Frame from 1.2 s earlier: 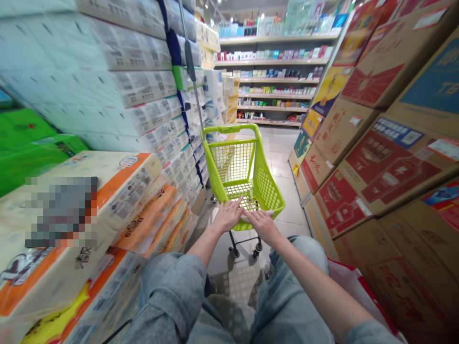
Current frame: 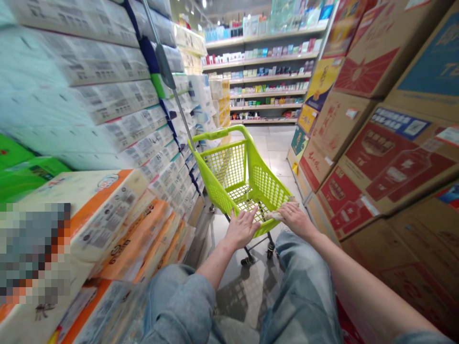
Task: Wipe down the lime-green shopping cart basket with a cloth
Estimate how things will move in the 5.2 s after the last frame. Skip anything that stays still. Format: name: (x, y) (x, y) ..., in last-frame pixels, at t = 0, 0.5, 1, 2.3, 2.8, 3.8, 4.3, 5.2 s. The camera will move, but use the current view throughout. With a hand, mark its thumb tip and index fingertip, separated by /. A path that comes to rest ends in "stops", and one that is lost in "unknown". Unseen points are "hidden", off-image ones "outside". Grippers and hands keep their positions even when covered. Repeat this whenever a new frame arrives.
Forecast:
lime-green shopping cart: (241, 182) (241, 185) (242, 186) (233, 185) (227, 189) (222, 195) stops
grey-white cleaning cloth: (283, 209) (273, 220) (285, 217) (287, 206) (281, 207) (276, 204) (241, 204) (269, 208)
left hand: (260, 224)/(258, 207) (251, 223)/(253, 207) (234, 202)/(236, 195) (244, 200)/(240, 198) (239, 206)/(236, 205) (217, 206)/(206, 209) (222, 207)/(210, 210) (227, 205)/(217, 208)
right hand: (279, 218)/(277, 214) (260, 222)/(265, 230) (273, 219)/(280, 229) (276, 202)/(274, 209) (277, 211)/(272, 208) (269, 208)/(264, 199) (237, 210)/(231, 200) (271, 207)/(268, 210)

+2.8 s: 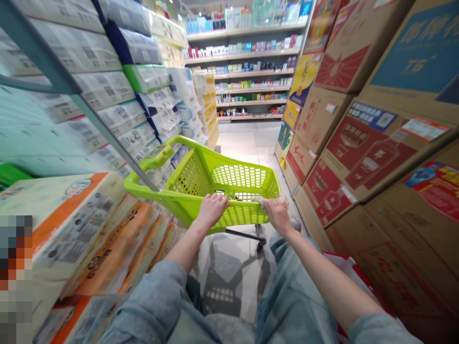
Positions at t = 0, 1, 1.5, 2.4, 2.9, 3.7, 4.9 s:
lime-green shopping cart: (215, 187) (210, 194) (206, 193) (210, 192) (207, 192) stops
grey-white cleaning cloth: (270, 202) (264, 199) (230, 202) (258, 204) (241, 205) (256, 215) (246, 223)
left hand: (228, 204)/(225, 203) (205, 205)/(194, 210) (210, 207)/(198, 211) (215, 204)/(205, 208) stops
right hand: (266, 206)/(261, 203) (258, 204)/(253, 195) (226, 208)/(219, 199) (260, 202)/(257, 206) (245, 209)/(242, 205) (256, 213)/(254, 209) (250, 220)/(247, 220)

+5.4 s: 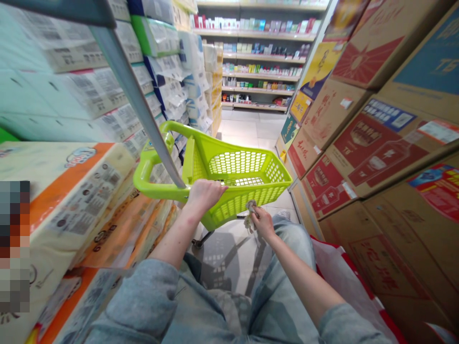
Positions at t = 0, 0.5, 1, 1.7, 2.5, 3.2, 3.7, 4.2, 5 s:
grey-white cleaning cloth: (250, 215) (248, 211) (248, 210) (243, 216) (236, 211) (237, 215) (236, 218) (242, 215) (250, 195)
right hand: (254, 212)/(249, 208) (251, 211)/(246, 206) (251, 209)/(248, 203) (246, 215)/(242, 206) (238, 210)/(235, 206) (240, 214)/(237, 205) (240, 219)/(238, 209) (249, 214)/(245, 211) (250, 191)/(248, 186)

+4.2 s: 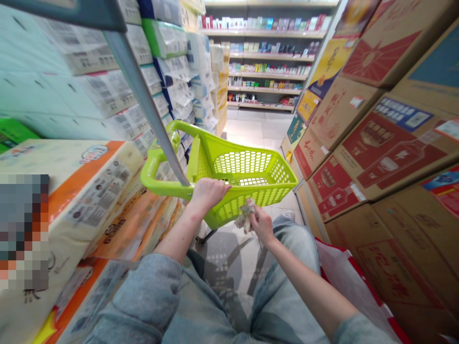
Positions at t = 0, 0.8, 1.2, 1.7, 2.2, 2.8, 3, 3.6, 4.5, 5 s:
grey-white cleaning cloth: (246, 214) (254, 194) (279, 188) (245, 192) (273, 189) (236, 192) (242, 194) (229, 202) (232, 216) (232, 176)
left hand: (231, 186)/(219, 190) (229, 188)/(216, 192) (234, 187)/(223, 192) (194, 187)/(191, 181) (211, 190)/(195, 195) (225, 189)/(207, 192) (224, 189)/(206, 192) (225, 188)/(206, 192) (222, 190)/(202, 194) (226, 188)/(206, 191)
right hand: (253, 213)/(248, 210) (254, 190)/(252, 185) (276, 186)/(274, 181) (244, 184)/(241, 187) (273, 184)/(273, 184) (235, 196)/(229, 194) (246, 194)/(240, 192) (231, 202)/(225, 196) (232, 215)/(228, 208) (235, 189)/(230, 176)

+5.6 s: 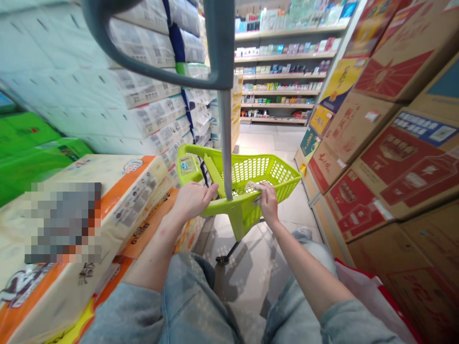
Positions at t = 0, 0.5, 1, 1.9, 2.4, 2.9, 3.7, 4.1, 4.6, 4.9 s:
lime-green shopping cart: (238, 185) (235, 183) (237, 180) (235, 176) (234, 177) (232, 178) (228, 178) (229, 179) stops
grey-white cleaning cloth: (256, 189) (244, 206) (247, 205) (251, 202) (246, 190) (240, 175) (238, 141) (240, 130) (239, 182) (240, 195)
left hand: (217, 185)/(207, 203) (218, 185)/(209, 203) (229, 184)/(219, 200) (240, 188)/(231, 200) (239, 188)/(229, 201) (237, 187)/(229, 200) (218, 185)/(218, 177) (216, 185)/(219, 178) (214, 185)/(216, 178) (210, 179)/(218, 180)
right hand: (264, 191)/(257, 186) (245, 211)/(246, 199) unknown

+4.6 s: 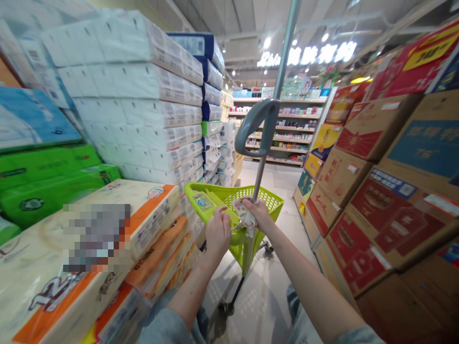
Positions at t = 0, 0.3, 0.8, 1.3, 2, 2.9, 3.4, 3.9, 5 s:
grey-white cleaning cloth: (245, 214) (245, 227) (258, 231) (260, 232) (272, 223) (283, 219) (276, 237) hidden (257, 210)
left hand: (225, 215)/(227, 209) (222, 209)/(227, 212) (230, 211)/(235, 215) (246, 214)/(250, 217) (233, 205)/(233, 208) (237, 206)/(233, 209) (243, 208)/(238, 214) (236, 210)/(231, 220) (231, 215)/(223, 226)
right hand: (244, 201)/(241, 201) (248, 215)/(244, 215) (257, 244)/(259, 227) (265, 222)/(254, 229) (265, 229)/(260, 228) (265, 217)/(263, 221) (264, 201)/(267, 214) unknown

